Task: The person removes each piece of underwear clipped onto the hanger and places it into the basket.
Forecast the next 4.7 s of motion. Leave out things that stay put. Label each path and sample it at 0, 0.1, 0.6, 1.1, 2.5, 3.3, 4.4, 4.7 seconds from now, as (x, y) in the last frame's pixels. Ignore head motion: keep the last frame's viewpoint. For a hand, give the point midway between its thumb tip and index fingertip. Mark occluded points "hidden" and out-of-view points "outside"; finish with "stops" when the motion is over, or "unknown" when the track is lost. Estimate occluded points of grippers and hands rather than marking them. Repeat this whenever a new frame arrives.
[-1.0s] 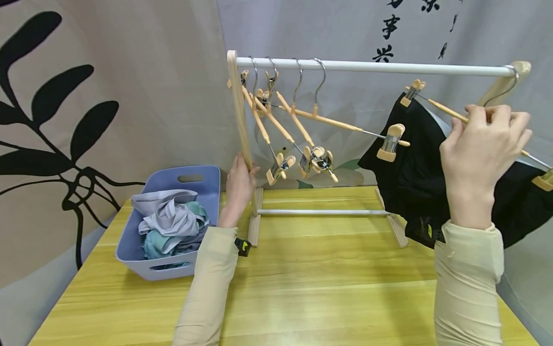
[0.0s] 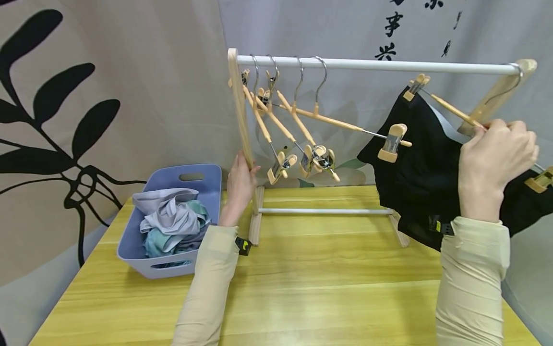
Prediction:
black underwear: (439, 178) (440, 177) (442, 173) (443, 174) (398, 209) (374, 223) (346, 231) (339, 231)
wooden clip hanger: (474, 124) (473, 124) (477, 117) (480, 118) (418, 153) (392, 167) (355, 184) (347, 187)
left hand: (250, 160) (250, 160) (250, 159) (250, 160) (250, 159) (250, 159) (274, 157) (272, 163)
right hand: (485, 125) (484, 124) (489, 115) (492, 117) (426, 155) (398, 168) (361, 185) (353, 188)

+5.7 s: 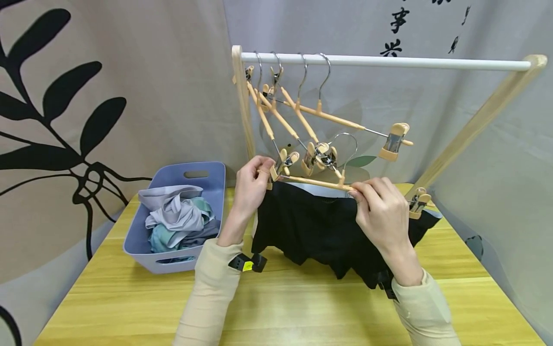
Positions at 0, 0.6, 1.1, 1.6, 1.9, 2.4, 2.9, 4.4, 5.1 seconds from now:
black underwear: (333, 229) (331, 231) (331, 231) (337, 246) (361, 260) (361, 260) (361, 260) (372, 258) (371, 257)
wooden clip hanger: (340, 185) (340, 187) (340, 187) (338, 187) (337, 187) (336, 188) (332, 191) (320, 193) (319, 193)
left hand: (269, 162) (268, 163) (268, 164) (267, 163) (266, 164) (264, 157) (303, 185) (298, 190) (297, 191)
right hand: (347, 186) (345, 187) (345, 187) (343, 188) (343, 188) (342, 189) (338, 190) (378, 185) (381, 188)

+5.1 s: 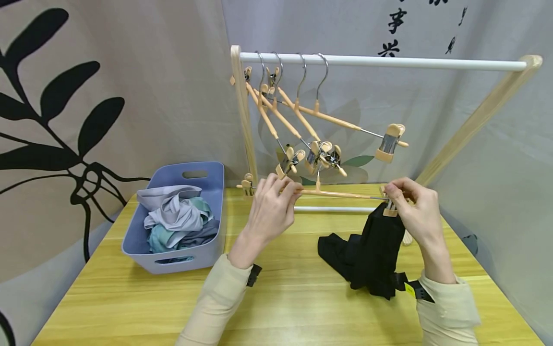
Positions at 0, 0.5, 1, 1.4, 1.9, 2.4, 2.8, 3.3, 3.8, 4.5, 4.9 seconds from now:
black underwear: (370, 257) (370, 257) (371, 256) (371, 256) (371, 256) (371, 257) (362, 274) stops
wooden clip hanger: (318, 192) (317, 192) (317, 192) (317, 192) (317, 192) (317, 191) (317, 191) (316, 192) (321, 194) (333, 193) (354, 182)
left hand: (295, 190) (295, 190) (296, 190) (295, 190) (295, 190) (296, 190) (295, 190) (294, 190) (300, 191) (311, 193) (333, 214)
right hand: (379, 188) (379, 188) (379, 187) (380, 188) (381, 187) (382, 186) (382, 186) (380, 185) (347, 190) (356, 190) (378, 183)

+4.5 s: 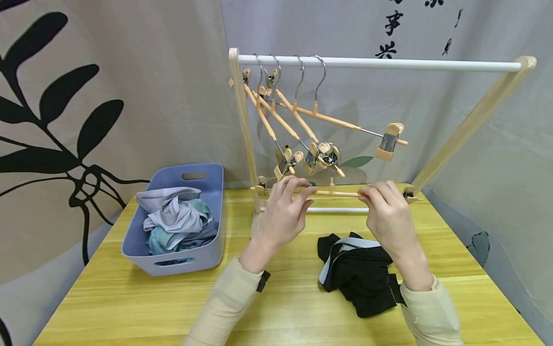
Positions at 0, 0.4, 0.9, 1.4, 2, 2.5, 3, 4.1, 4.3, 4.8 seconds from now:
black underwear: (360, 273) (360, 273) (360, 273) (365, 273) (352, 276) (333, 258) (289, 221) (181, 206) (178, 207) (174, 211)
wooden clip hanger: (332, 193) (353, 182) (375, 173) (387, 165) (400, 142) (400, 126) (393, 114) (378, 104) (376, 104) (371, 104)
left hand: (310, 194) (332, 214) (359, 261) (356, 272) (338, 268) (317, 247) (270, 217) (152, 202) (147, 206) (142, 206)
right hand: (355, 191) (377, 183) (400, 178) (416, 171) (430, 147) (432, 130) (426, 117) (409, 103) (407, 103) (401, 102)

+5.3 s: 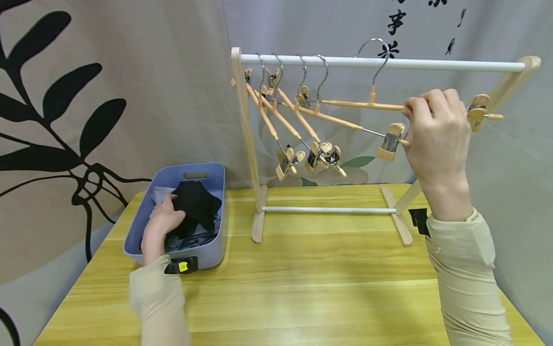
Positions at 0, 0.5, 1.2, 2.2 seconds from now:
black underwear: (192, 209) (195, 207) (182, 219) (182, 219)
wooden clip hanger: (371, 105) (365, 109) (359, 117) (346, 114)
left hand: (171, 204) (185, 203) (231, 177) (249, 164)
right hand: (401, 104) (396, 107) (393, 112) (394, 137)

